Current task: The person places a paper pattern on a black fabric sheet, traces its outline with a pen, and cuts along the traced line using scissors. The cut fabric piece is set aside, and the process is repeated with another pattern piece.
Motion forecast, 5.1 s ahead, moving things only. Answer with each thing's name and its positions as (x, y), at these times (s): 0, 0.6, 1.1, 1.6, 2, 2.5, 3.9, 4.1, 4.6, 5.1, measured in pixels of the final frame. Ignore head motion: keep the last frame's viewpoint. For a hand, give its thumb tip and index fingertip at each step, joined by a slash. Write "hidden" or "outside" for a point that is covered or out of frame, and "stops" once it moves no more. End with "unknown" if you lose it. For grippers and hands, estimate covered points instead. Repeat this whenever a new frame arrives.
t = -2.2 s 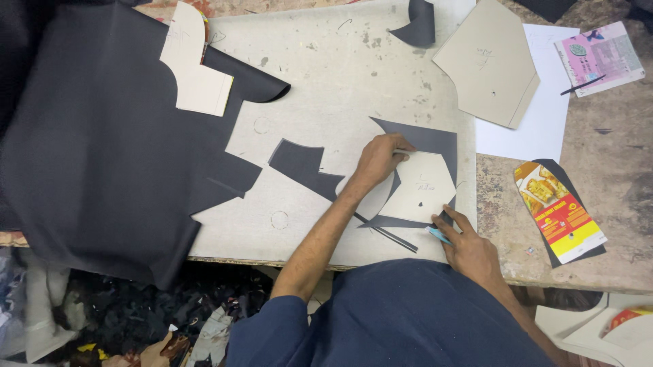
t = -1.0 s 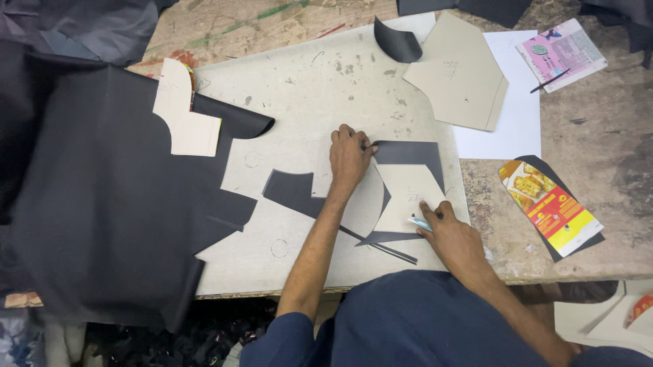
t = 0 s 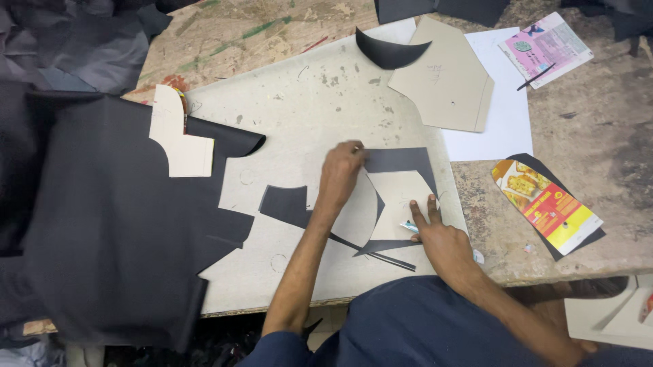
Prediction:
light blue cutter knife: (410, 226) (424, 231) (429, 233) (437, 238) (459, 247) (441, 253) (445, 257) (450, 255) (450, 256) (440, 254)
left hand: (360, 164)/(363, 154) (370, 176)/(373, 172) (371, 179)/(373, 174) (370, 179)/(373, 174) (369, 179)/(373, 174) (369, 178)/(371, 173) (374, 182)/(375, 173) (374, 182)/(375, 173) (374, 182)/(374, 173) (375, 183)/(371, 161)
right hand: (413, 233)/(415, 201) (414, 242)/(426, 208) (417, 246)/(429, 212) (424, 245)/(432, 214) (452, 244)/(447, 226) (436, 254)/(429, 232) (432, 255)/(431, 226) (436, 255)/(434, 225) (433, 259)/(434, 224) (434, 256)/(427, 234)

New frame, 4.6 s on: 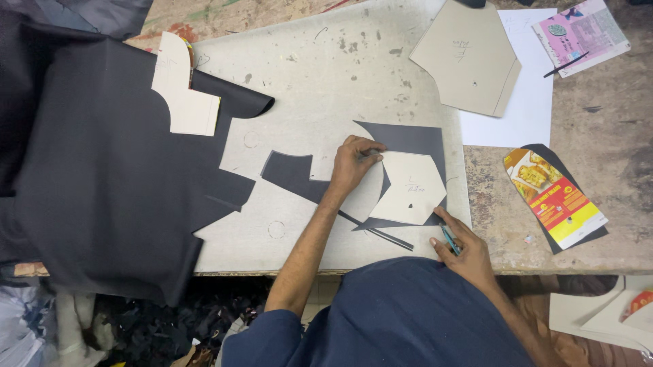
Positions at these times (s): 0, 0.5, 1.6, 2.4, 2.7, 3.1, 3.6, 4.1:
small beige arrow-shaped pattern: (411, 188) (411, 188) (412, 186) (416, 187) (416, 188) (418, 191) (425, 184) (426, 183)
light blue cutter knife: (450, 240) (440, 237) (432, 232) (373, 279) (376, 245) (360, 224) hidden hidden
black fabric scrap with long thin tail: (291, 173) (291, 173) (291, 173) (293, 182) (285, 186) stops
left hand: (382, 159)/(383, 149) (383, 160)/(382, 136) (388, 217)/(400, 165) (401, 213)/(398, 165) (399, 201)/(409, 165) (400, 210)/(404, 172) (418, 197)/(429, 168) (419, 198)/(439, 168)
right hand: (432, 241)/(438, 207) (434, 238)/(429, 216) (435, 241)/(429, 217) (376, 276)/(376, 269) (377, 254)/(378, 238) (357, 231)/(375, 224) (372, 239)/(376, 239) (375, 248)/(376, 250)

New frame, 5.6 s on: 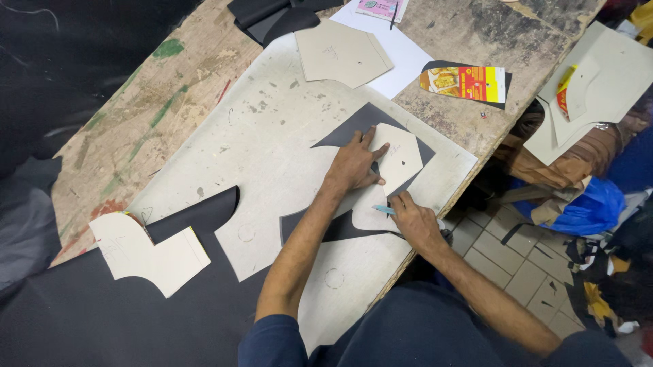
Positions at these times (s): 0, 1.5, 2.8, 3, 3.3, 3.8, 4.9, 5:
light blue cutter knife: (385, 210) (431, 166) (440, 156) (434, 151) (425, 150) (426, 149) (418, 150) (418, 151)
left hand: (380, 188)/(387, 146) (377, 184)/(383, 149) (390, 194)/(383, 147) (391, 191)/(384, 145) (385, 180)/(385, 144) (380, 180)/(385, 145) (378, 178)/(380, 135) (380, 178)/(374, 122)
right hand: (393, 213)/(395, 199) (421, 169)/(429, 156) (425, 163)/(422, 153) (419, 155)/(421, 147) (417, 153)/(419, 141) (416, 154)/(417, 141) stops

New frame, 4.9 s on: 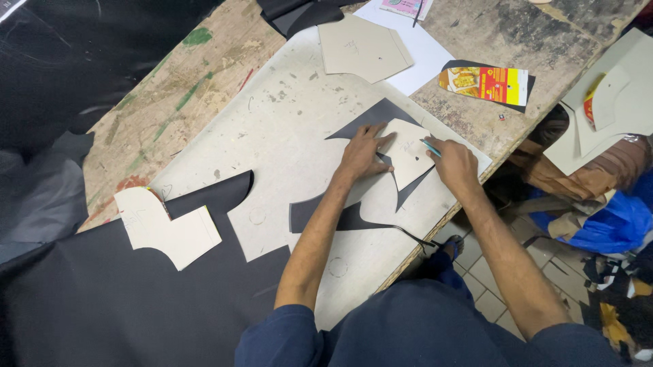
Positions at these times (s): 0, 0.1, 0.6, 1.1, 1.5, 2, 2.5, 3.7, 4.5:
light blue cutter knife: (432, 149) (431, 149) (427, 149) (414, 155) (408, 154) (406, 153) (405, 153) (443, 140) (446, 184)
left hand: (389, 174)/(394, 131) (391, 173)/(389, 118) (362, 141)/(356, 118) (357, 139)/(340, 123) (362, 140)/(349, 134) (361, 142)/(356, 137) (358, 139)/(354, 117) (410, 183)/(424, 141) (412, 183)/(424, 140)
right hand: (428, 154)/(428, 139) (426, 156)/(427, 139) (423, 160)/(426, 140) (425, 158)/(409, 139) (421, 149)/(390, 139) (418, 148)/(389, 135) (414, 147)/(386, 133) (447, 148)/(446, 137) (445, 185)/(444, 173)

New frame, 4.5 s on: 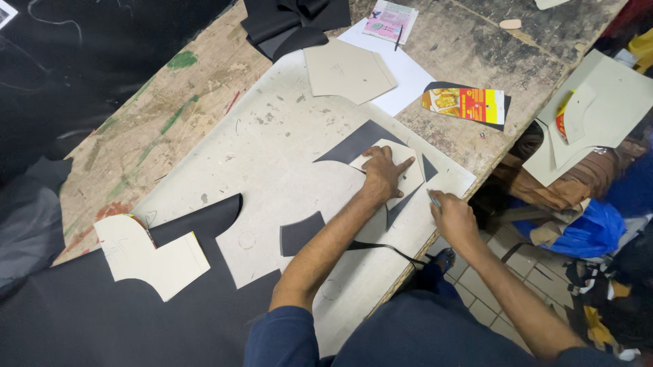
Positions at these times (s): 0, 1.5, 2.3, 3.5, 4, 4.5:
light blue cutter knife: (435, 201) hidden hidden (384, 133) (393, 140) hidden
left hand: (401, 200)/(411, 158) (390, 191)/(411, 161) (393, 183)/(411, 161) (387, 185)/(407, 164) (385, 177)/(407, 158) (385, 175)/(405, 157)
right hand: (433, 202)/(432, 190) (423, 192)/(413, 194) (449, 225)/(446, 220) (399, 133)/(382, 134) (406, 141)/(391, 135) (446, 162)/(428, 152)

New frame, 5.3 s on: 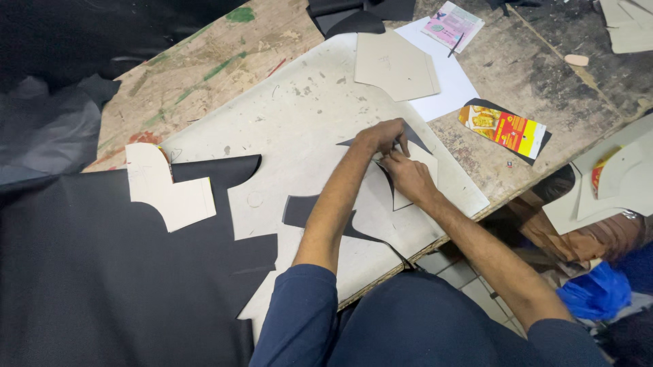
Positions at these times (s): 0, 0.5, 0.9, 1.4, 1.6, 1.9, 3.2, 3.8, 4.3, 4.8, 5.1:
small beige arrow-shaped pattern: (416, 168) (416, 170) (420, 170) (417, 175) (414, 175) (406, 178) (318, 86) stops
light blue cutter knife: hidden hidden (403, 188) (442, 198) (446, 161) (435, 164) (434, 142) (442, 55) outside (456, 12) (433, 69)
black fabric scrap with long thin tail: (299, 211) (299, 211) (299, 211) (299, 211) (299, 211) (299, 211) (298, 225) (291, 236) (323, 252) hidden hidden
dark pointed fabric offcut: hidden hidden hidden (380, 138) (376, 136) (374, 139) (326, 213) (317, 224) (333, 240) hidden hidden
loose black fabric remnant: hidden hidden hidden hidden hidden hidden hidden hidden outside (438, 37) (411, 95)
left hand: (401, 148)/(408, 145) (406, 156)/(407, 128) (403, 160)/(407, 156) (404, 192)/(404, 153) (399, 177)/(394, 138) (395, 168)/(384, 142) (323, 227)/(304, 233) (315, 237)/(291, 253) (323, 248)/(308, 254) (346, 312)/(302, 297) (392, 211)/(317, 202)
right hand: (392, 167)/(383, 161) (414, 186)/(404, 177) (405, 195)/(402, 185) (440, 208)/(441, 197) (436, 167)/(449, 159) (429, 174)/(440, 163) (432, 150)/(432, 145) (449, 58)/(440, 49) outside outside (448, 66)/(422, 65)

